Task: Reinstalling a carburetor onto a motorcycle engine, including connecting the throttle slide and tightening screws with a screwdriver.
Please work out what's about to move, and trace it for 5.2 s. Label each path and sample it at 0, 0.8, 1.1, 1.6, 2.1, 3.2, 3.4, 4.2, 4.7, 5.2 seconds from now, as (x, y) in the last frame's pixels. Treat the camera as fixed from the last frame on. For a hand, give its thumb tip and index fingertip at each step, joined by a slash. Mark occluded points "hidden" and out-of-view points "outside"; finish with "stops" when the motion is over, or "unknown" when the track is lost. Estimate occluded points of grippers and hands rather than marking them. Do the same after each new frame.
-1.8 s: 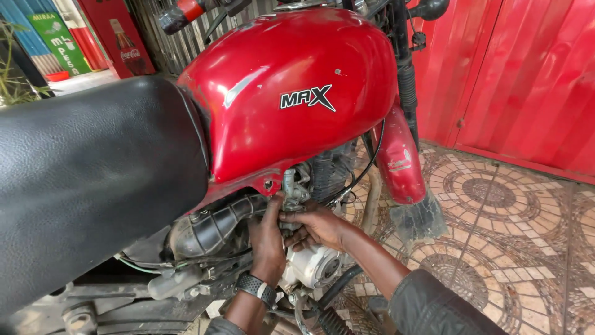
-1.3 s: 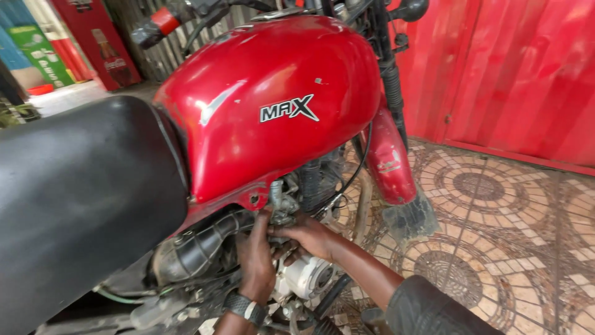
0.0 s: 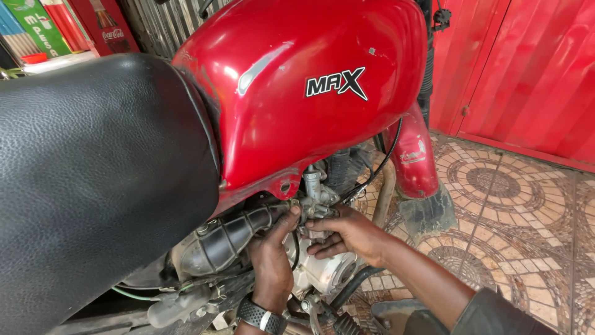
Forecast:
silver metal carburetor: (318, 200) (317, 205) (309, 201) (300, 197) (293, 192) (295, 193) (296, 191) (299, 193) (307, 194) (324, 192)
black ribbed air intake hose: (228, 238) (220, 242) (221, 242) (219, 243) (219, 243) (219, 242) (220, 242) (238, 242) (245, 244) (262, 241)
left hand: (298, 209)/(280, 196) (288, 220)/(279, 214) (286, 221)/(278, 213) (288, 222)/(276, 215) (288, 223)/(274, 216) (289, 223)/(278, 217) (287, 222)/(279, 216) (296, 220)/(287, 215) (298, 223)/(288, 216) (299, 221)/(293, 207)
right hand: (307, 227)/(308, 214) (317, 227)/(309, 226) (300, 227)/(299, 219) (295, 223)/(287, 222) (284, 212)/(288, 198) (290, 211)/(295, 193) (290, 210)/(298, 201) (298, 204)/(305, 209) (298, 203)/(327, 191) (317, 213)/(334, 184)

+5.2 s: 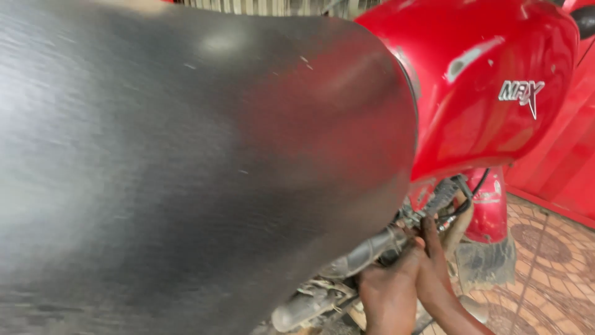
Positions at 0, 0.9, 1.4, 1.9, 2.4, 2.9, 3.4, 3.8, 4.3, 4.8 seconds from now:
silver metal carburetor: (414, 216) (404, 209) (405, 210) (407, 209) (408, 208) (418, 208) (421, 206) (428, 210) stops
black ribbed air intake hose: (363, 256) (334, 252) (342, 254) (353, 256) (341, 246) (336, 242) (328, 243) (361, 229) (346, 231) (342, 235)
left hand: (417, 241)/(402, 225) (413, 245)/(389, 231) (416, 250)/(392, 230) (414, 241)/(392, 232) (419, 231)/(387, 223) (412, 228)/(386, 220) (404, 230)/(393, 231) (431, 273)/(436, 234) (412, 247)/(402, 223) (395, 243)/(401, 237)
right hand: (410, 237)/(426, 209) (393, 210)/(395, 204) (399, 207)/(396, 200) (401, 204)/(399, 189) (406, 209)/(423, 203) (424, 231)/(412, 243) (410, 236)/(389, 228) (416, 237)/(398, 223) (412, 252)/(400, 234) (407, 255)/(401, 240)

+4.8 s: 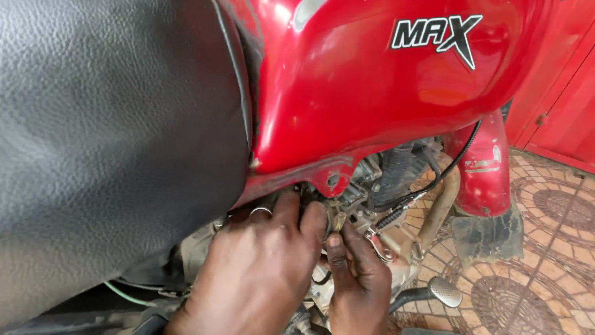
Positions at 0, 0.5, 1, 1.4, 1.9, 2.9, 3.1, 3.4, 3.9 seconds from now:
black ribbed air intake hose: (251, 223) (252, 224) (251, 230) (249, 233) (251, 230) (279, 230) (274, 235) (268, 235) (268, 228)
left hand: (298, 231)/(302, 225) (302, 225)/(307, 225) (300, 232)/(306, 229) (303, 230)/(299, 233) (313, 213)/(301, 222) (334, 226)/(326, 183) (329, 221)/(320, 191) (321, 219)/(322, 190) (314, 225)/(322, 192)
right hand: (333, 241)/(339, 222) (332, 222)/(329, 224) (331, 225)/(325, 226) (329, 219)/(316, 220) (328, 213)/(313, 219) (352, 226)/(334, 222) (338, 239)/(356, 197) (326, 215)/(335, 195) (341, 215)/(333, 195)

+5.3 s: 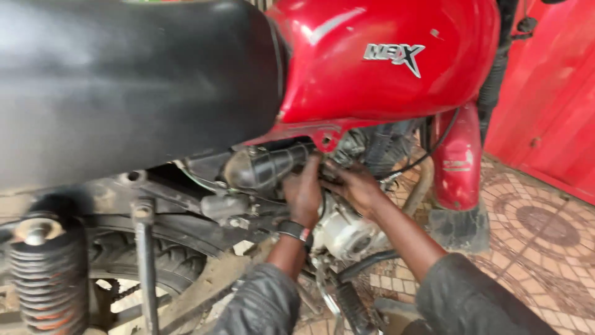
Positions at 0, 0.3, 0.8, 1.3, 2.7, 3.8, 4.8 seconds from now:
left hand: (322, 147)/(314, 157) (315, 146)/(301, 145) (306, 143)/(287, 145) (314, 156)/(318, 157) (319, 159)/(321, 165) (308, 170)/(306, 162) (322, 147)/(316, 147)
right hand: (324, 160)/(319, 161) (326, 157)/(328, 155) (326, 162)/(326, 157) (295, 156)/(350, 124) (303, 155)/(327, 135) (300, 167)/(339, 137) (330, 167)/(336, 146)

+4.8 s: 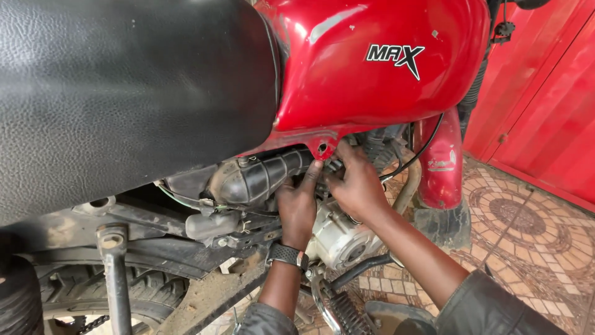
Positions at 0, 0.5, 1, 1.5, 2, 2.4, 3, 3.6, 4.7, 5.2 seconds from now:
silver metal carburetor: (336, 162) (334, 164) (336, 162) (339, 158) (339, 159) (339, 156) (340, 155) hidden (330, 169) (323, 163)
black ribbed air intake hose: (258, 176) (259, 178) (261, 176) (263, 177) (265, 177) (265, 176) (266, 173) (265, 178) (257, 168) (250, 167)
left hand: (319, 157)/(311, 156) (317, 172)/(307, 160) (310, 166)/(313, 171) (302, 159)/(314, 165) (301, 155)/(308, 158) (295, 154)/(301, 156) (296, 155)/(297, 156) (299, 152)/(299, 151) (319, 157)/(307, 146) (322, 163)/(304, 153)
right hand: (325, 176)/(330, 154) (312, 174)/(322, 154) (301, 174)/(351, 135) (294, 163)/(329, 133) (297, 168)/(335, 134) (293, 170)/(312, 139) (302, 169)/(338, 134) (301, 145)/(336, 124) (338, 172)/(337, 150) (361, 211)/(355, 188)

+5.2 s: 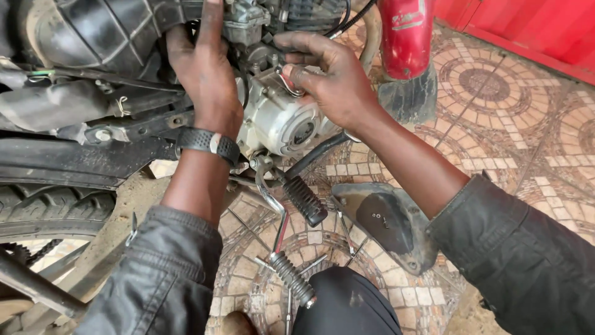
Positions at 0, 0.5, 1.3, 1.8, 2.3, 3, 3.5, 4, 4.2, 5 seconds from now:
black ribbed air intake hose: (107, 28) (104, 28) (100, 29) (100, 29) (100, 29) (100, 29) (90, 31) (88, 36) (86, 39) (80, 34)
red-handled screwdriver: (289, 315) (289, 315) hidden hidden (364, 254) (336, 107) (274, 80) (272, 72) (267, 77) (278, 96)
left hand: (213, 2)/outside (347, 124)/(344, 113) (368, 169)/(361, 159) (365, 200)/(359, 192) (389, 231)/(398, 229) (300, 33)/(304, 28) (206, 15)/outside (194, 14)/outside (191, 9)/(172, 3) (164, 3)/outside
right hand: (289, 76)/(276, 42) (338, 126)/(336, 101) (324, 269)/(323, 262) (334, 297)/(333, 292) (369, 242)/(368, 228) (343, 163)/(347, 145) (306, 135)/(310, 121) (308, 127)/(314, 112) (305, 131)/(311, 114) (307, 144)/(311, 129)

